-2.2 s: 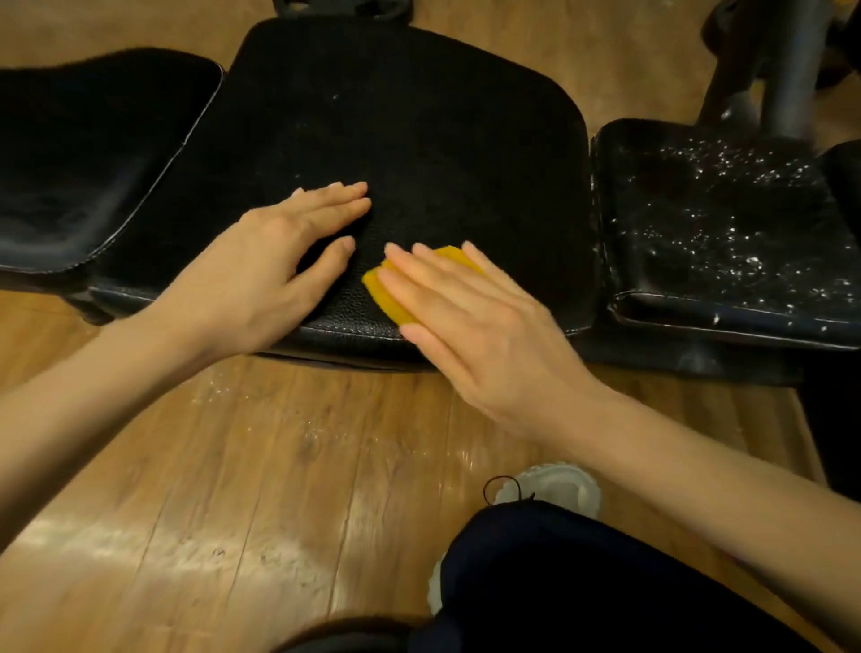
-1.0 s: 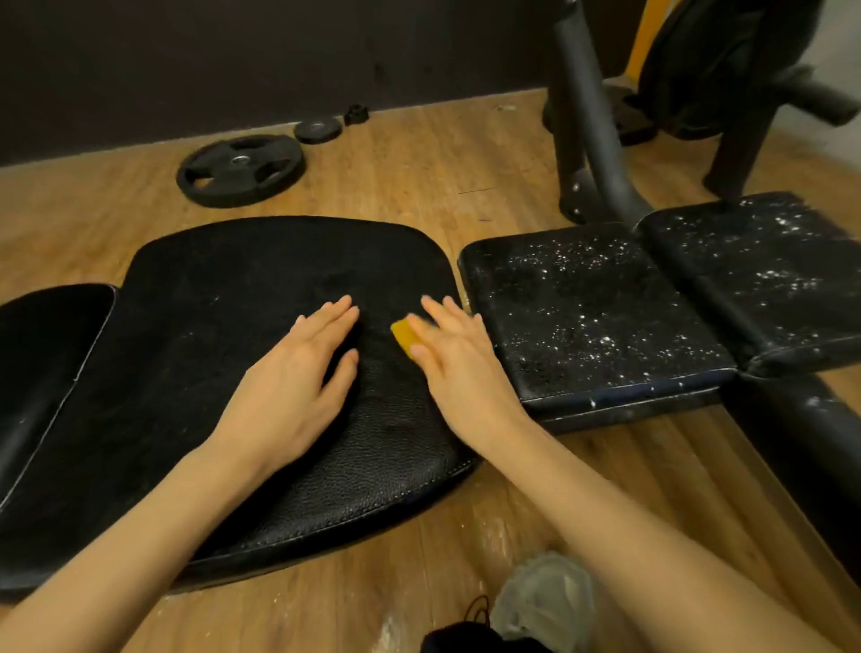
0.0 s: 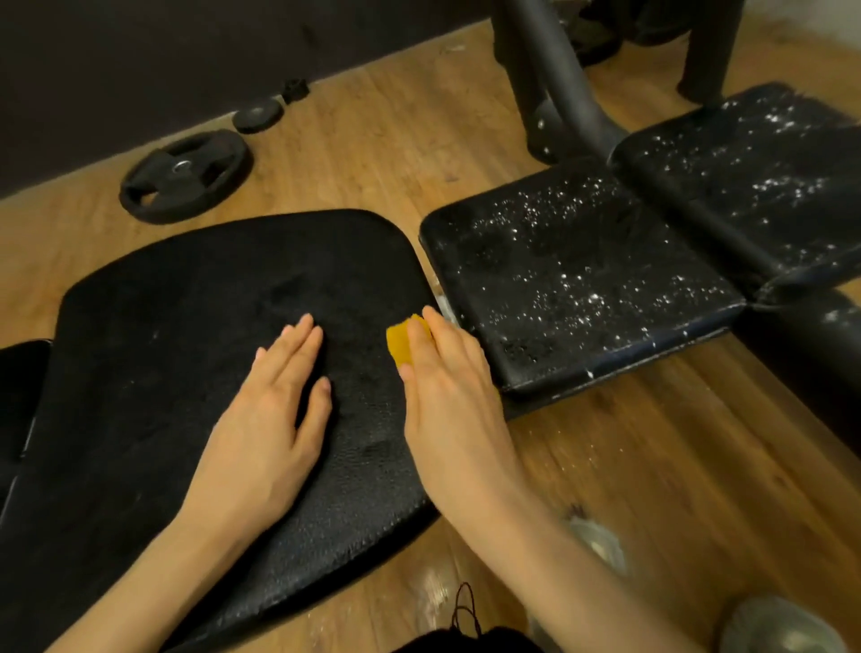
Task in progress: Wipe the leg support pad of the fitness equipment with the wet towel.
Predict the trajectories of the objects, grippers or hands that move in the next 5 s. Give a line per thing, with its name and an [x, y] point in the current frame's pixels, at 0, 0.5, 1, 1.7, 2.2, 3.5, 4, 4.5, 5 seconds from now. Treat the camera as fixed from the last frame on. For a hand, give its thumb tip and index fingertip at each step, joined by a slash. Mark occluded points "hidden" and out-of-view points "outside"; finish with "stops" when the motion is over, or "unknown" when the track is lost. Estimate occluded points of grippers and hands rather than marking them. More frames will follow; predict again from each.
yellow cleaning towel: [401, 342] [393, 309] [381, 298] [476, 369] [463, 341] [434, 269] [413, 227] stops
left hand: [332, 380]/[322, 317] [324, 377]/[320, 314] [322, 370]/[310, 308] [400, 372]/[376, 312] [400, 372]/[376, 311] [402, 312]/[372, 265] [392, 313]/[368, 278] [395, 315]/[371, 279] [401, 313]/[377, 271]
right hand: [408, 364]/[414, 306] [398, 324]/[408, 271] [382, 309]/[383, 265] [506, 371]/[486, 379] [472, 359]/[478, 371] [435, 274]/[423, 262] [426, 232]/[421, 226] [419, 227]/[414, 198] [427, 235]/[417, 196]

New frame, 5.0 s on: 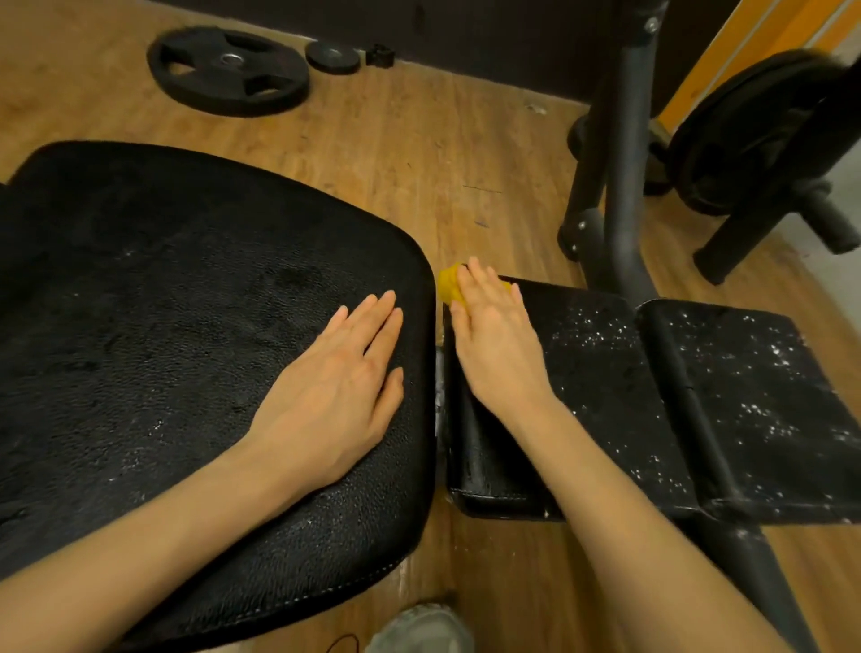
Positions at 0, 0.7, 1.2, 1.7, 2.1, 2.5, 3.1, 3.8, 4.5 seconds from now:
yellow cleaning towel: [453, 284] [463, 324] [475, 368] [568, 421] [551, 459] [549, 469] [529, 463] [577, 476] [596, 460]
left hand: [402, 368]/[395, 307] [426, 396]/[425, 327] [440, 420]/[458, 358] [444, 415]/[469, 357] [442, 421]/[466, 364] [443, 424]/[469, 367] [457, 438]/[477, 367] [525, 416]/[544, 361] [530, 419]/[547, 359]
right hand: [458, 297]/[466, 255] [453, 341]/[469, 297] [480, 395]/[484, 347] [573, 439]/[575, 399] [532, 486]/[539, 435] [522, 492]/[538, 442] [536, 491]/[551, 443] [567, 505]/[580, 456] [587, 482]/[587, 440]

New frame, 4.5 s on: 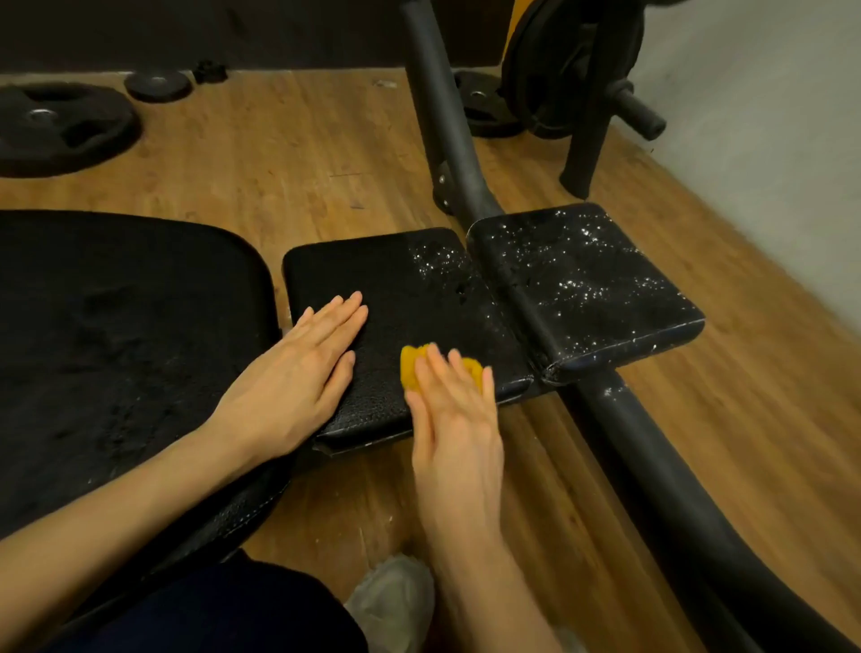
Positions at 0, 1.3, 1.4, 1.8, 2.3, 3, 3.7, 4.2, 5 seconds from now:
yellow cleaning towel: [428, 368] [451, 305] [450, 295] [457, 281] [369, 302] [370, 294] [407, 246] [417, 228] [466, 260]
left hand: [356, 352]/[369, 298] [370, 360]/[369, 297] [369, 359]/[368, 297] [370, 361]/[369, 299] [359, 302]/[360, 257] [359, 301]/[360, 255] [359, 298]/[358, 252] [357, 300]/[354, 259] [367, 305]/[362, 260]
right hand: [419, 387]/[422, 354] [456, 317]/[448, 291] [458, 306]/[453, 278] [470, 291]/[463, 267] [371, 314]/[366, 302] [372, 300]/[361, 281] [413, 264]/[413, 242] [413, 214]/[412, 229] [467, 263]/[463, 271]

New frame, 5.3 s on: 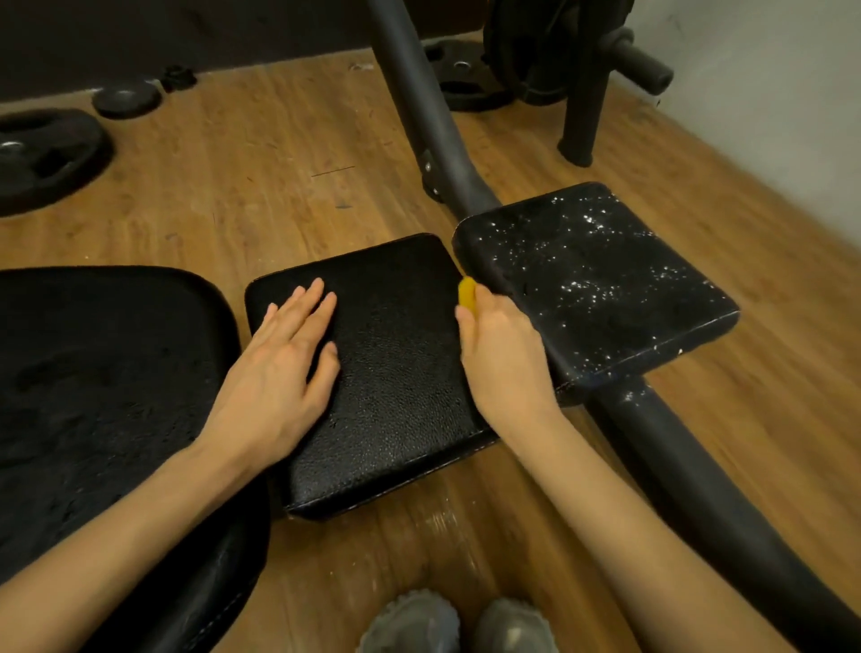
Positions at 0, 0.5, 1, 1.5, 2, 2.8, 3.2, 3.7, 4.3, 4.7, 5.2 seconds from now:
yellow cleaning towel: [467, 294] [464, 286] [560, 334] [492, 301] [451, 244] [527, 341] [570, 350] [586, 352] [621, 300] [568, 300] [549, 299]
left hand: [334, 342]/[332, 282] [414, 355]/[412, 295] [416, 352]/[410, 294] [457, 297]/[443, 243] [455, 300]/[439, 255] [460, 302]/[448, 249] [529, 314]/[527, 261] [537, 318]/[530, 262] [536, 319]/[530, 257] [536, 315]/[530, 253] [538, 308]/[531, 244]
right hand: [462, 300]/[472, 293] [457, 292]/[470, 289] [552, 346]/[555, 302] [508, 335]/[500, 317] [472, 271]/[459, 256] [535, 372]/[520, 334] [566, 375]/[569, 339] [610, 368]/[609, 330] [615, 315]/[615, 286] [574, 319]/[568, 293] [569, 319]/[548, 288]

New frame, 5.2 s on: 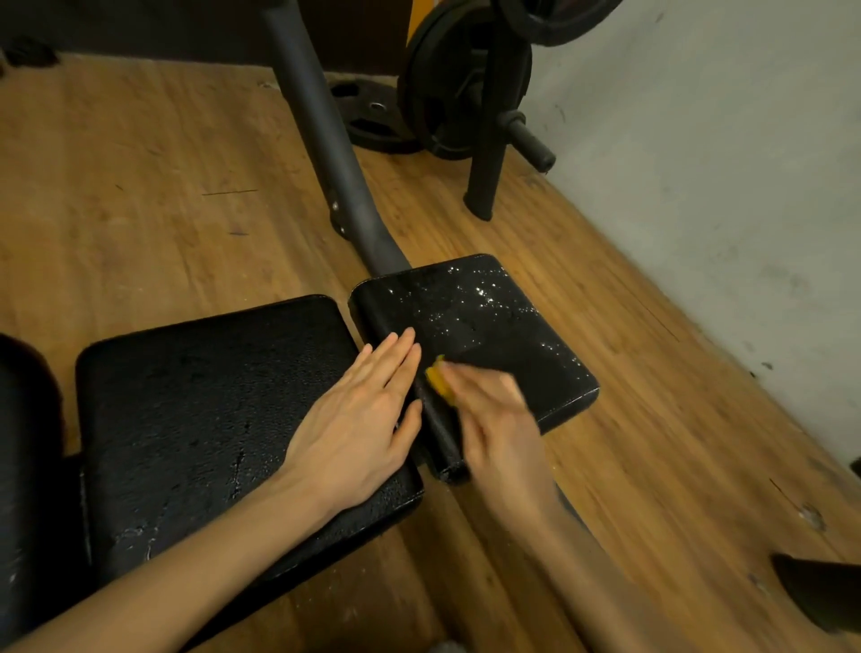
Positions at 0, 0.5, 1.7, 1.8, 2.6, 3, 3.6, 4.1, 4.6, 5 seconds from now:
yellow cleaning towel: [439, 380] [463, 317] [417, 303] [414, 303] [371, 302] [379, 285] [459, 278] [401, 267] [463, 263] [487, 269]
left hand: [427, 391]/[423, 325] [424, 396]/[407, 320] [398, 361]/[376, 298] [394, 353]/[374, 294] [389, 359]/[372, 307] [390, 355]/[370, 300] [392, 356]/[370, 306] [400, 356]/[376, 297] [415, 356]/[401, 291] [425, 351]/[422, 297]
right hand: [456, 402]/[439, 367] [468, 329]/[467, 300] [425, 312]/[419, 281] [413, 311]/[414, 284] [378, 313]/[369, 285] [392, 293]/[381, 270] [390, 251]/[403, 268] [402, 275]/[401, 251] [469, 277]/[476, 251] [490, 282]/[503, 256]

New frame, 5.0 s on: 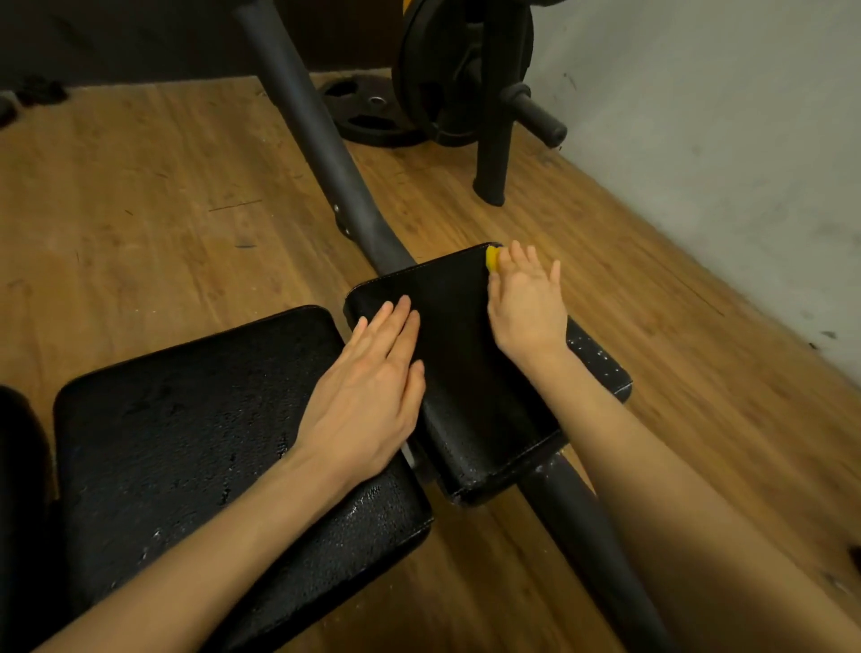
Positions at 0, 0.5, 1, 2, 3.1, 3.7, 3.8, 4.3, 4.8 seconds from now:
yellow cleaning towel: [494, 259] [502, 302] [467, 361] [555, 400] hidden hidden hidden hidden [572, 353]
left hand: [424, 359]/[419, 298] [434, 363]/[421, 298] [434, 362]/[423, 303] [441, 362]/[425, 306] [436, 363]/[425, 302] [436, 361]/[425, 302] [435, 363]/[425, 305] [433, 366]/[426, 315] [384, 449]/[374, 366]
right hand: [498, 273]/[511, 242] [498, 323]/[521, 282] [463, 387]/[477, 328] [557, 408]/[588, 375] [603, 337]/[597, 364] [604, 324]/[600, 364] [616, 335]/[609, 372] [599, 339]/[610, 369] [543, 348]/[552, 333]

